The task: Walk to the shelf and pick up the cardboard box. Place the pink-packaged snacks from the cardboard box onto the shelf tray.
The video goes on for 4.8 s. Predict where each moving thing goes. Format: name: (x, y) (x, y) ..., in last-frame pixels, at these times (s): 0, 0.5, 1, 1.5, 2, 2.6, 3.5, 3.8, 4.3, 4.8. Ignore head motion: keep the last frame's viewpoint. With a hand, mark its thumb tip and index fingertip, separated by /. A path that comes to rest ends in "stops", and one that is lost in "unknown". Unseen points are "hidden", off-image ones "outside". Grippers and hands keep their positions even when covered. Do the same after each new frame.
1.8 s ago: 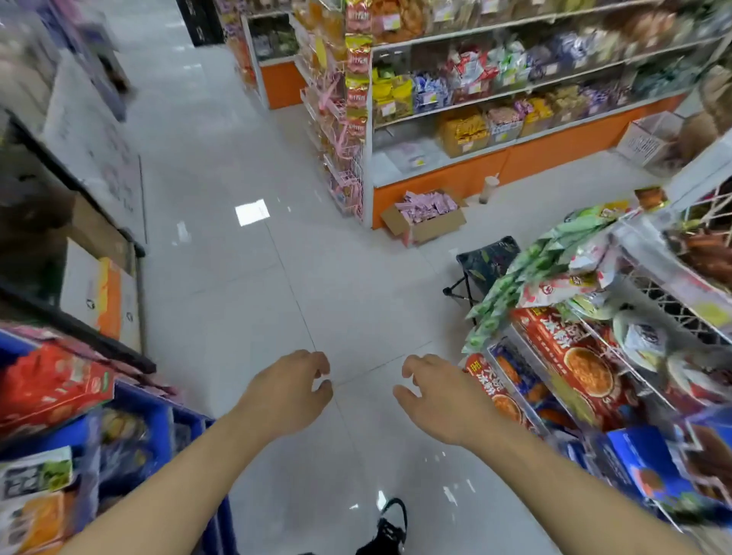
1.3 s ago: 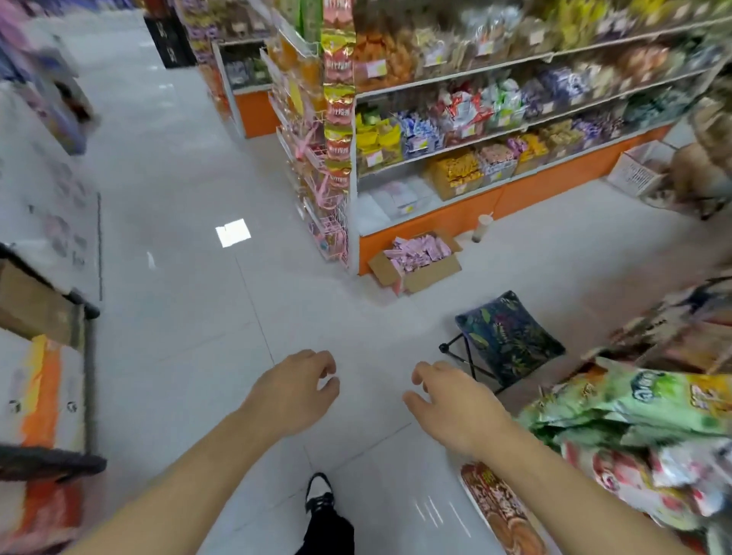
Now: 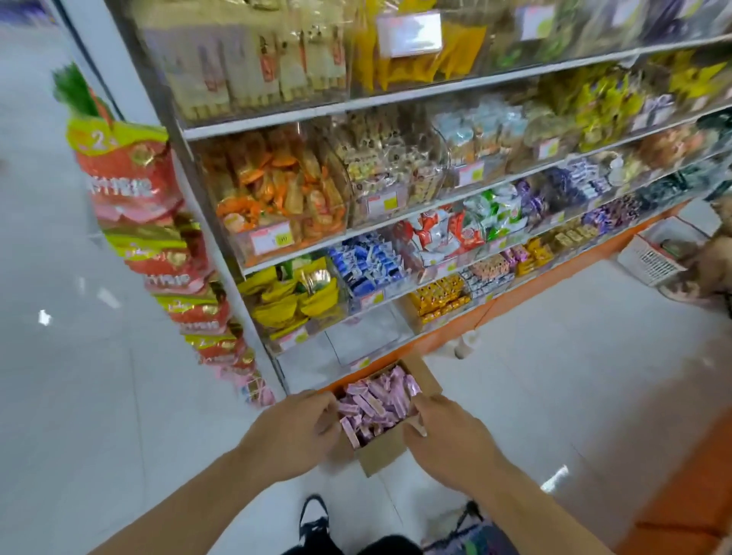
pink snack packet: hidden hidden hidden hidden hidden (382, 399) (404, 399) stops
pink snack packet: hidden hidden hidden hidden hidden (388, 386) (411, 395) stops
left hand: (337, 422)/(337, 418) (370, 344)/(369, 345) (373, 397)/(370, 392) (386, 417)/(378, 413) (392, 414)/(374, 396) (380, 397)/(375, 391) (388, 386)/(387, 381) (382, 385)/(376, 386) (401, 385)/(393, 381) (396, 381)/(393, 379)
right hand: (408, 424)/(417, 427) (425, 322)/(428, 323) (396, 377)/(401, 378) (401, 398)/(400, 396) (394, 400)/(382, 388) (385, 389)/(380, 375) (396, 381)/(392, 374) (402, 387)/(395, 374) (396, 379)/(392, 368) (393, 410)/(381, 375)

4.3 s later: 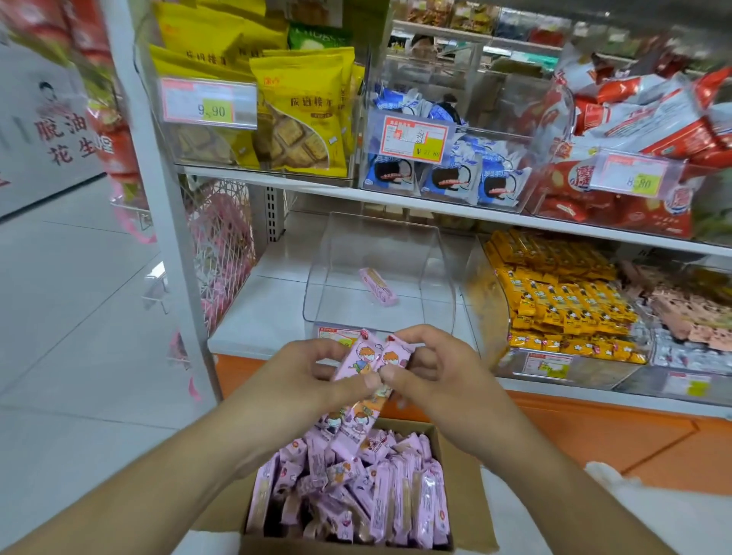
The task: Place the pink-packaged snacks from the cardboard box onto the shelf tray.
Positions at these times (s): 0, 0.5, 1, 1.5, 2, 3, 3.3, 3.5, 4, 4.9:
pink snack packet: (377, 286) (377, 286) (377, 282) (376, 277) (375, 273) (358, 290) (350, 285) (346, 282) (360, 283) (360, 283)
pink snack packet: (352, 375) (345, 369) (347, 282) (334, 282) stops
pink snack packet: (375, 395) (366, 375) (361, 281) (346, 281) stops
left hand: (383, 377)/(372, 366) (378, 366)/(377, 364) (324, 298)/(321, 253) (312, 301)/(318, 258) (319, 306)/(319, 256) (323, 307)/(319, 255) (323, 308)/(321, 257) (323, 306)/(319, 254) (314, 311)/(317, 264) (323, 487)/(333, 451)
right hand: (382, 367)/(388, 340) (322, 430)/(346, 319) (339, 303)/(344, 264) (334, 291)/(341, 265) (373, 290)/(379, 275) (348, 302)/(340, 269) (329, 295)/(332, 266) (329, 293)/(333, 266) (351, 276)/(360, 248) (376, 487)/(381, 460)

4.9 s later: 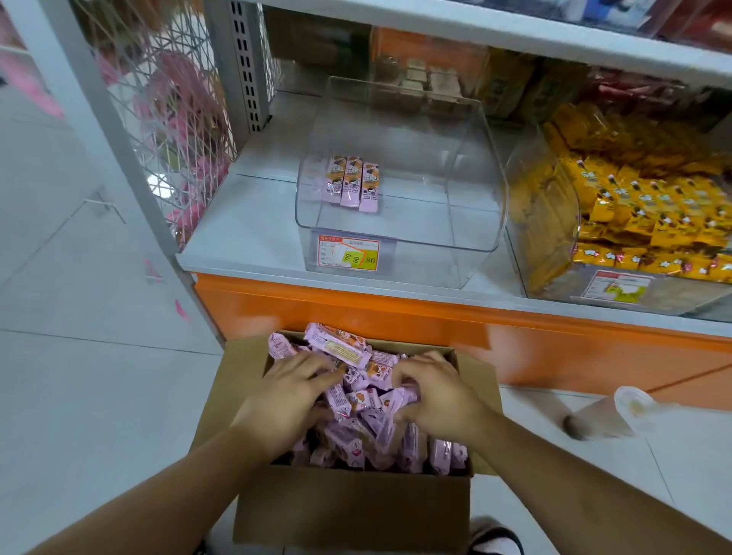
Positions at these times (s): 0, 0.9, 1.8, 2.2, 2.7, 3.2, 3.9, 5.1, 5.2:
pink snack packet: (336, 397) (393, 309) (365, 272) (365, 262) (366, 232) (435, 187) (438, 201) (432, 191) (432, 191)
pink snack packet: (395, 406) (445, 331) (450, 239) (439, 245) (403, 235) (450, 198) (451, 209) (450, 193) (450, 193)
left hand: (330, 417)/(341, 379) (405, 341)/(394, 315) (376, 282)/(365, 271) (363, 280)/(366, 274) (405, 240)/(411, 238) (453, 200)/(442, 203) (452, 231)/(451, 188) (386, 331)/(388, 306) (344, 365)/(339, 339)
right hand: (391, 417)/(396, 390) (474, 342)/(468, 286) (452, 294)/(501, 265) (419, 284)/(482, 272) (397, 306)/(439, 277) (487, 210)/(494, 158) (488, 209)/(501, 153) (433, 318)/(425, 296) (408, 365)/(399, 343)

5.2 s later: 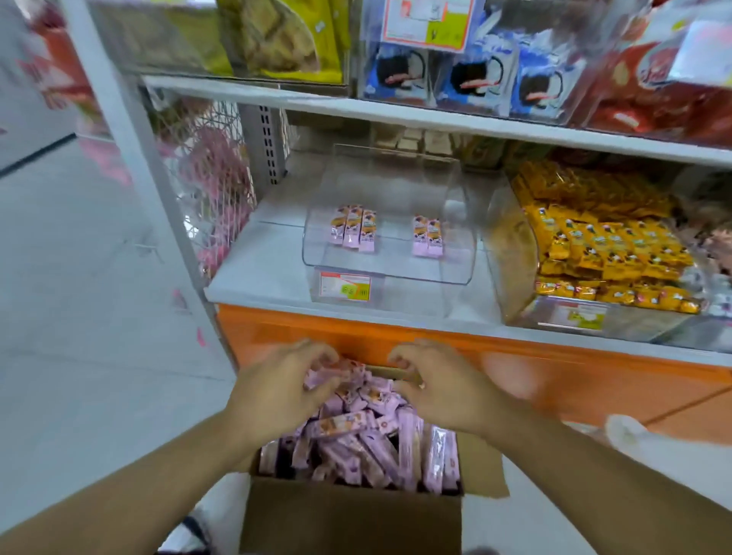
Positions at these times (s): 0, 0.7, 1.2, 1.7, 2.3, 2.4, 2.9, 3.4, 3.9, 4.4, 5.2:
pink snack packet: hidden (285, 389) (348, 322) (348, 330) (344, 334) (349, 333) (368, 299) (384, 227) stops
pink snack packet: (341, 425) (344, 420) (405, 346) (408, 324) (378, 327) (384, 328) (394, 298) (397, 221) (393, 226) (395, 229) (397, 232)
left hand: (339, 380)/(337, 359) (282, 403)/(291, 382) (340, 365)/(337, 331) (363, 323)/(355, 320) (386, 304)/(349, 287) (392, 303)/(357, 290) (392, 272)/(365, 253) (325, 248)/(316, 191) (324, 251)/(318, 194) (324, 249)/(316, 190) (307, 393)/(308, 369)
right hand: (396, 383)/(389, 364) (363, 429)/(358, 413) (438, 333)/(429, 318) (413, 294)/(410, 283) (363, 382)/(366, 250) (351, 394)/(353, 252) (360, 349)/(364, 246) (379, 254)/(384, 227) (379, 239)/(381, 217) (361, 235)/(363, 211) (388, 406)/(384, 376)

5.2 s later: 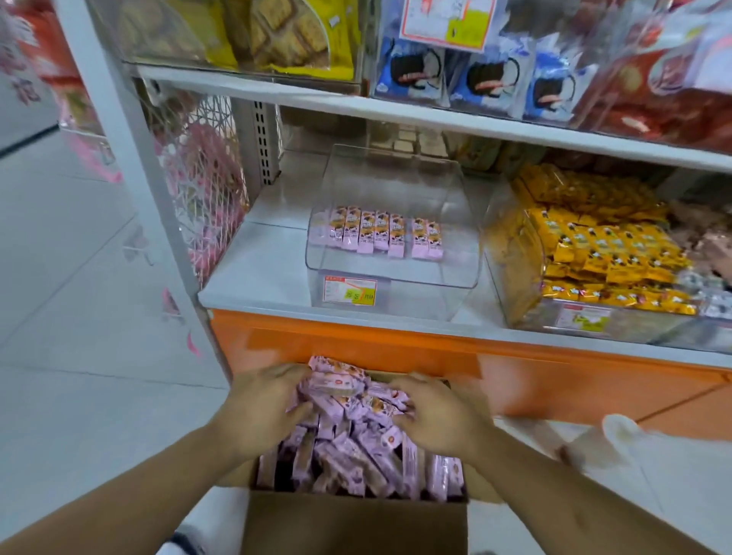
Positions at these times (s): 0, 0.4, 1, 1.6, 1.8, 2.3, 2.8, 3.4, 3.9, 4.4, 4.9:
pink snack packet: hidden (335, 387) (369, 342) (354, 276) (356, 288) (376, 296) (380, 348) (406, 224) (426, 274) stops
pink snack packet: hidden (379, 395) (428, 374) (430, 309) (433, 321) (433, 316) (414, 346) (430, 223) (445, 276) (441, 280) (446, 274)
left hand: (311, 402)/(310, 376) (326, 394)/(327, 370) (363, 368)/(353, 359) (347, 295)/(365, 278) (350, 300)/(358, 273) (373, 312)/(367, 282) (412, 358)/(397, 315) (420, 228)/(418, 191) (445, 272)/(439, 246) (442, 289)/(437, 256) (447, 265)/(436, 241)
right hand: (393, 413)/(387, 382) (377, 406)/(386, 394) (457, 366)/(437, 355) (461, 327)/(455, 289) (464, 339)/(451, 305) (446, 332)/(448, 284) (418, 322)/(424, 302) (480, 238)/(483, 196) (472, 254)/(476, 218) (474, 252)/(476, 215) (475, 251)/(482, 214)

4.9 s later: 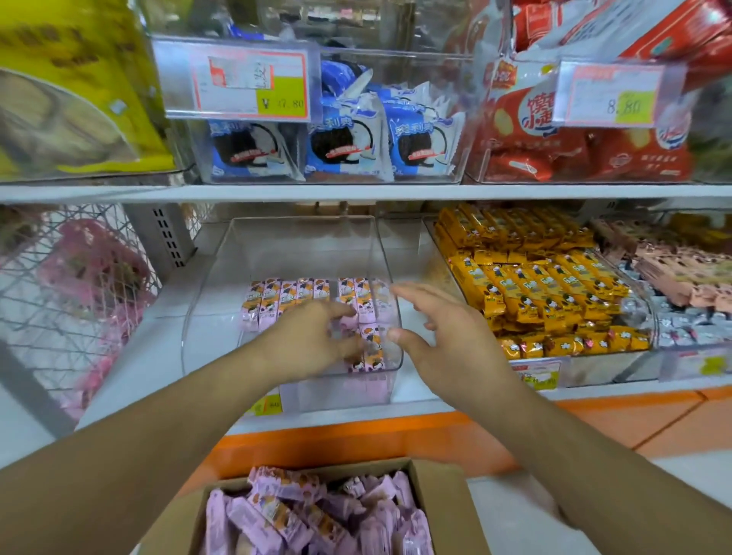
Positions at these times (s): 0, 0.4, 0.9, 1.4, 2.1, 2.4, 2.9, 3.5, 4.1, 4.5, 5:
pink snack packet: hidden hidden (257, 544) (251, 540) (227, 533) (236, 526) outside (240, 474) (274, 312) (311, 353) (314, 364)
pink snack packet: hidden hidden outside (354, 552) (312, 541) (293, 520) outside (250, 417) (301, 296) (330, 342) (334, 356)
left hand: (368, 341)/(357, 310) (278, 520)/(283, 495) outside/(264, 504) (259, 518)/(260, 513) (237, 506)/(266, 462) (268, 495)/(269, 456) outside/(279, 553) (213, 446)/(203, 443) (295, 284)/(264, 290) (325, 329)/(299, 327) (335, 348)/(335, 332)
right hand: (390, 325)/(392, 280) (344, 521)/(335, 484) outside/(352, 517) (361, 549)/(345, 506) (332, 470)/(316, 420) (304, 441)/(295, 423) (267, 511)/(262, 480) (305, 459)/(322, 454) (382, 324)/(384, 274) (392, 334)/(385, 286) (394, 338)/(391, 284)

